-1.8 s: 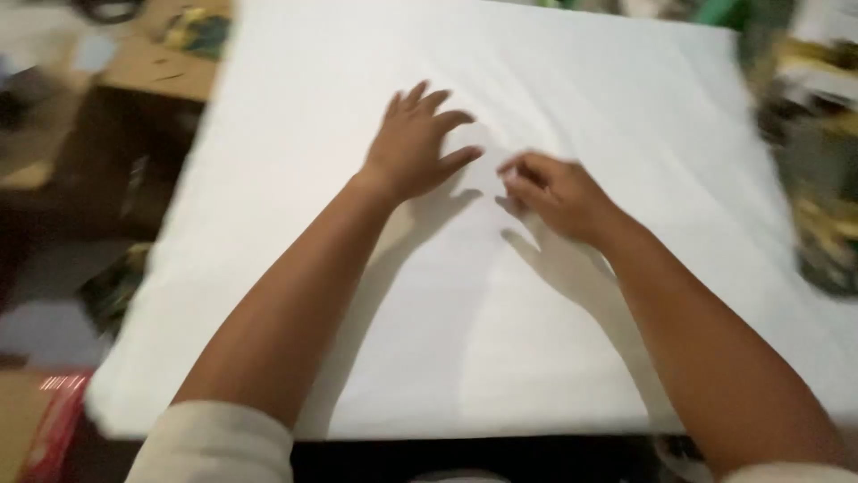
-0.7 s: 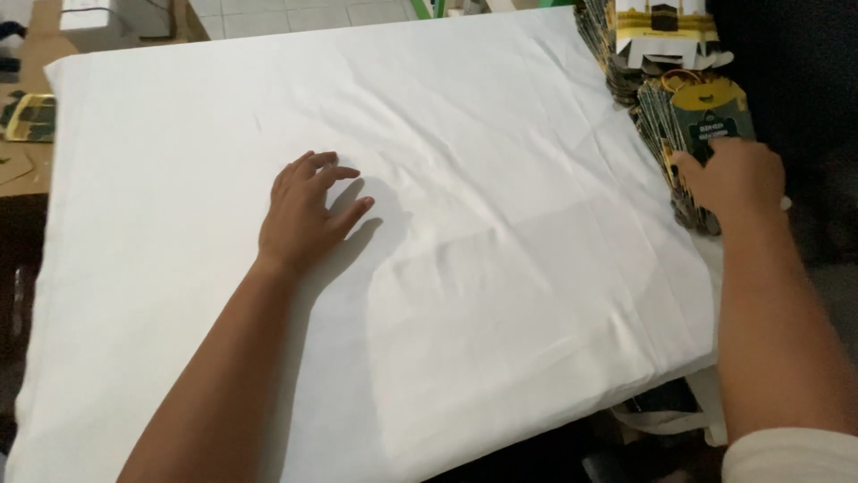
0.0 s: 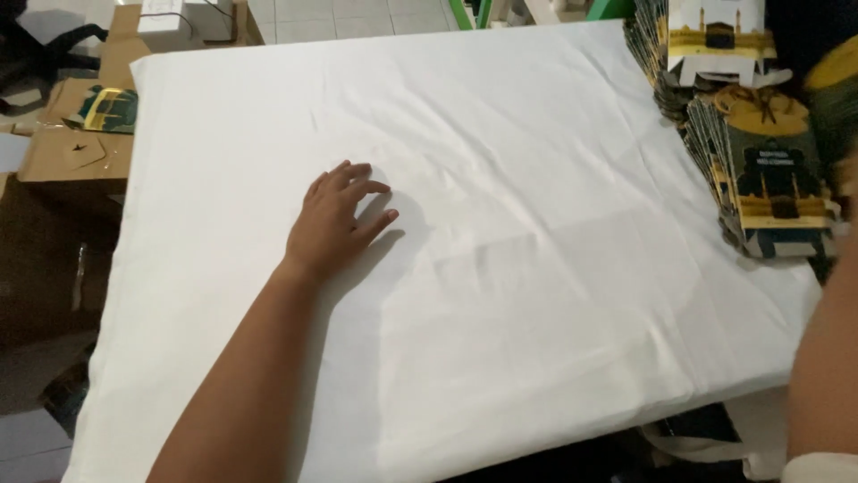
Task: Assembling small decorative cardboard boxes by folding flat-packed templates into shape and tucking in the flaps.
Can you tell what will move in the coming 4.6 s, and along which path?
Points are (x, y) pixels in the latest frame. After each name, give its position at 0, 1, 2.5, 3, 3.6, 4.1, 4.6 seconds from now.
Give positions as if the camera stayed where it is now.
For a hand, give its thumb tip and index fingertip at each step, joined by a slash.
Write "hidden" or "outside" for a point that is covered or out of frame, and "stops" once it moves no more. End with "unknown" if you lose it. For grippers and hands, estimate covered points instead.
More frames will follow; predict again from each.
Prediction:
green and yellow cardboard gift box with black cord handle: hidden (395, 191) (411, 172) (409, 169) (414, 187) (387, 172) (404, 181)
left hand: (395, 212)/(385, 191) (348, 172)/(358, 157) (395, 205)/(372, 169) (395, 192)/(361, 162) (422, 218)/(370, 129) (393, 191)/(372, 158) (391, 225)/(347, 155)

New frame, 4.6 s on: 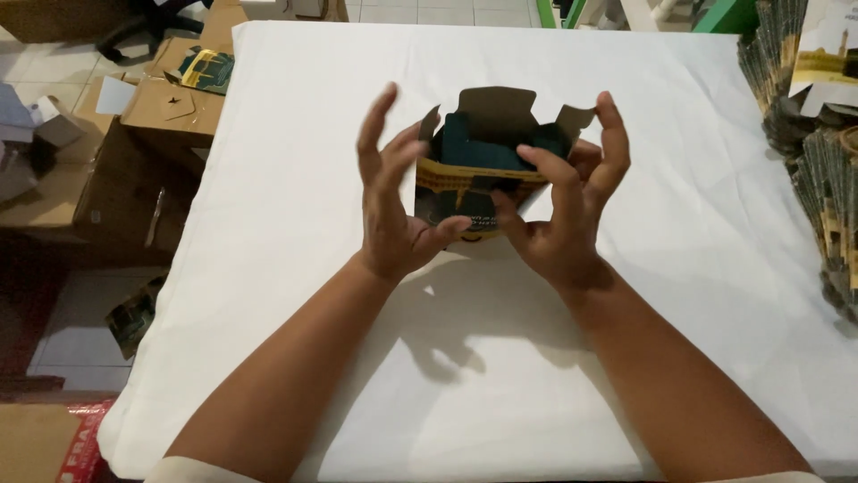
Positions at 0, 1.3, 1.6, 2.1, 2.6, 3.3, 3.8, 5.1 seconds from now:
green and yellow cardboard gift box with black cord handle: (483, 174) (486, 186) (492, 169) (495, 171) (491, 174) (482, 173) (493, 162) (494, 190)
left hand: (462, 217)/(432, 139) (435, 153)/(448, 129) (504, 212)/(510, 171) (492, 210)/(484, 166) (464, 201)/(478, 198) (465, 207)/(473, 185) (471, 196)/(464, 147) (484, 236)/(491, 205)
right hand: (501, 180)/(522, 150) (537, 199)/(571, 144) (507, 221)/(555, 155) (504, 201)/(508, 169) (508, 194)/(487, 190) (496, 220)/(511, 185) (544, 158)/(540, 126) (509, 225)/(517, 197)

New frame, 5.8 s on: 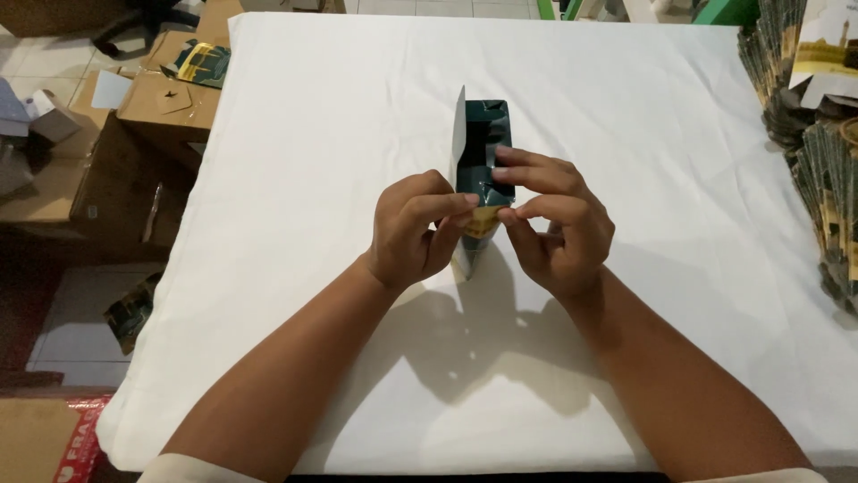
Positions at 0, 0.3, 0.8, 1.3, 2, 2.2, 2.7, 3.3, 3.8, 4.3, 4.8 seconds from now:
green and yellow cardboard gift box with black cord handle: (481, 181) (478, 170) (498, 158) (498, 163) (496, 161) (495, 161) (496, 162) (481, 156) (490, 173) (478, 156) (468, 165)
left hand: (463, 214)/(473, 201) (490, 232)/(470, 187) (459, 177)/(463, 156) (474, 188)/(484, 147) (474, 188)/(483, 148) (473, 187)/(484, 148) (476, 188)/(484, 152) (433, 189)/(462, 122) (442, 199)/(487, 142) (440, 192)/(466, 123) (480, 184)/(476, 170)
right hand: (498, 208)/(517, 208) (499, 220)/(491, 200) (490, 173)/(512, 159) (497, 173)/(505, 176) (500, 167)/(510, 183) (502, 171)/(508, 187) (501, 171)/(511, 190) (518, 169)/(506, 142) (508, 162)/(535, 159) (490, 190)/(518, 157) (489, 190)/(504, 170)

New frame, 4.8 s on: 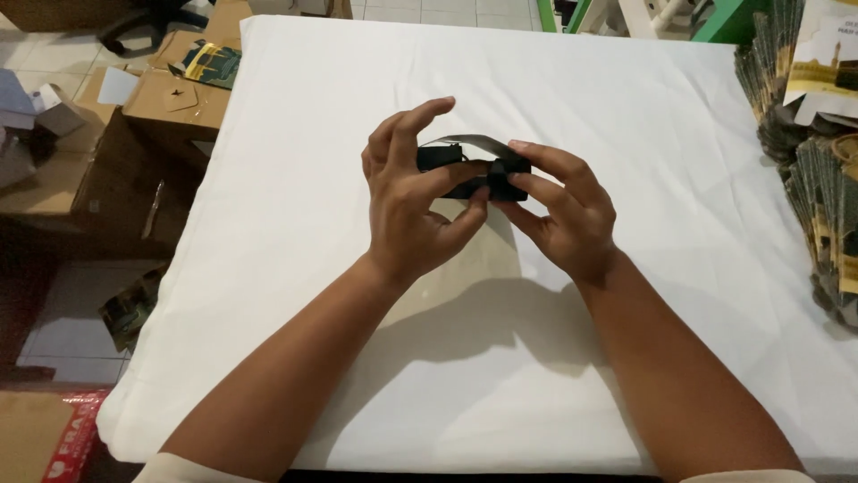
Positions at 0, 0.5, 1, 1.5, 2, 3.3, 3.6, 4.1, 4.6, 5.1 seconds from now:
green and yellow cardboard gift box with black cord handle: (476, 169) (477, 171) (487, 149) (486, 153) (482, 156) (479, 176) (485, 181) (497, 186) (498, 190) (480, 155)
left hand: (486, 188)/(484, 175) (493, 185)/(480, 183) (475, 190)/(466, 138) (448, 167)/(438, 134) (453, 169)/(423, 129) (497, 242)/(468, 168) (496, 241)/(483, 177) (500, 247)/(492, 182) (505, 254)/(497, 190) (494, 205)/(443, 131)
right hand: (495, 194)/(511, 175) (496, 194)/(511, 173) (520, 175)/(537, 149) (521, 177)/(557, 133) (499, 198)/(533, 150) (508, 201)/(510, 134) (514, 210)/(500, 151) (536, 168)/(558, 167) (526, 174)/(530, 170) (500, 193)/(543, 137)

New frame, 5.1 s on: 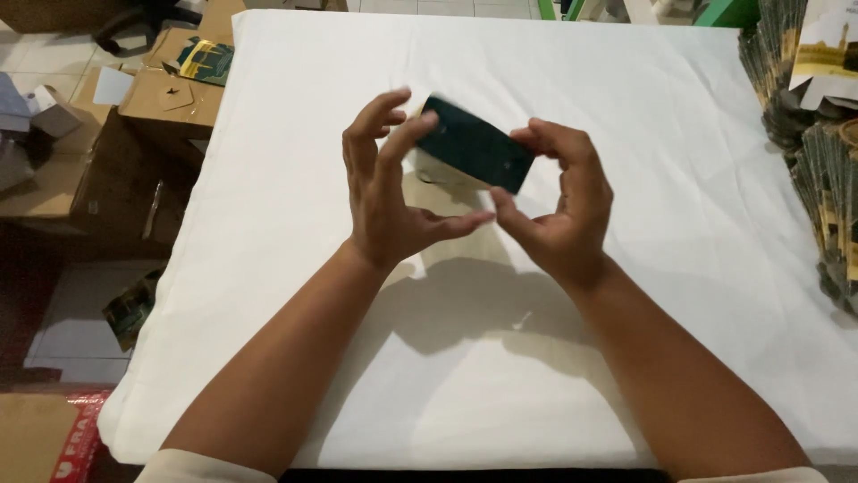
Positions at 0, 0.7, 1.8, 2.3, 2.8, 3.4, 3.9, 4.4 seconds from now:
green and yellow cardboard gift box with black cord handle: (472, 148) (483, 154) (505, 119) (473, 176) (480, 171) (481, 180) stops
left hand: (489, 199)/(434, 123) (463, 173)/(465, 146) (461, 187)/(449, 140) (469, 226)/(458, 164) (466, 228)/(459, 169) (468, 230)/(463, 155) (457, 176)/(457, 159) (462, 182)/(458, 169)
right hand: (494, 186)/(536, 128) (512, 174)/(528, 146) (511, 147)/(531, 128) (476, 269)/(516, 106) (572, 110)/(580, 69) (520, 174)/(535, 145) (507, 183)/(509, 146) (513, 181)/(522, 153)

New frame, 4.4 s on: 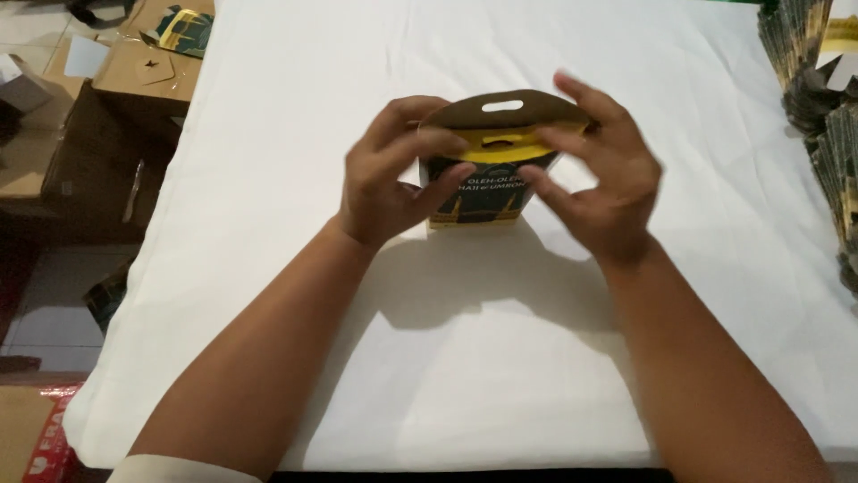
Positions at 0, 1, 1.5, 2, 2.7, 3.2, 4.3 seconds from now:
green and yellow cardboard gift box with black cord handle: (491, 164) (487, 141) (475, 164) (474, 164) (499, 157) (502, 165) (512, 166)
left hand: (468, 160)/(464, 144) (482, 207)/(474, 88) (460, 169)/(470, 129) (455, 172)/(465, 141) (462, 142)/(477, 130) (496, 150)/(486, 140) (511, 197)/(492, 159)
right hand: (524, 160)/(536, 128) (481, 212)/(531, 115) (491, 188)/(509, 129) (494, 179)/(519, 121) (542, 146)/(535, 110) (511, 149)/(527, 133) (552, 136)/(557, 102)

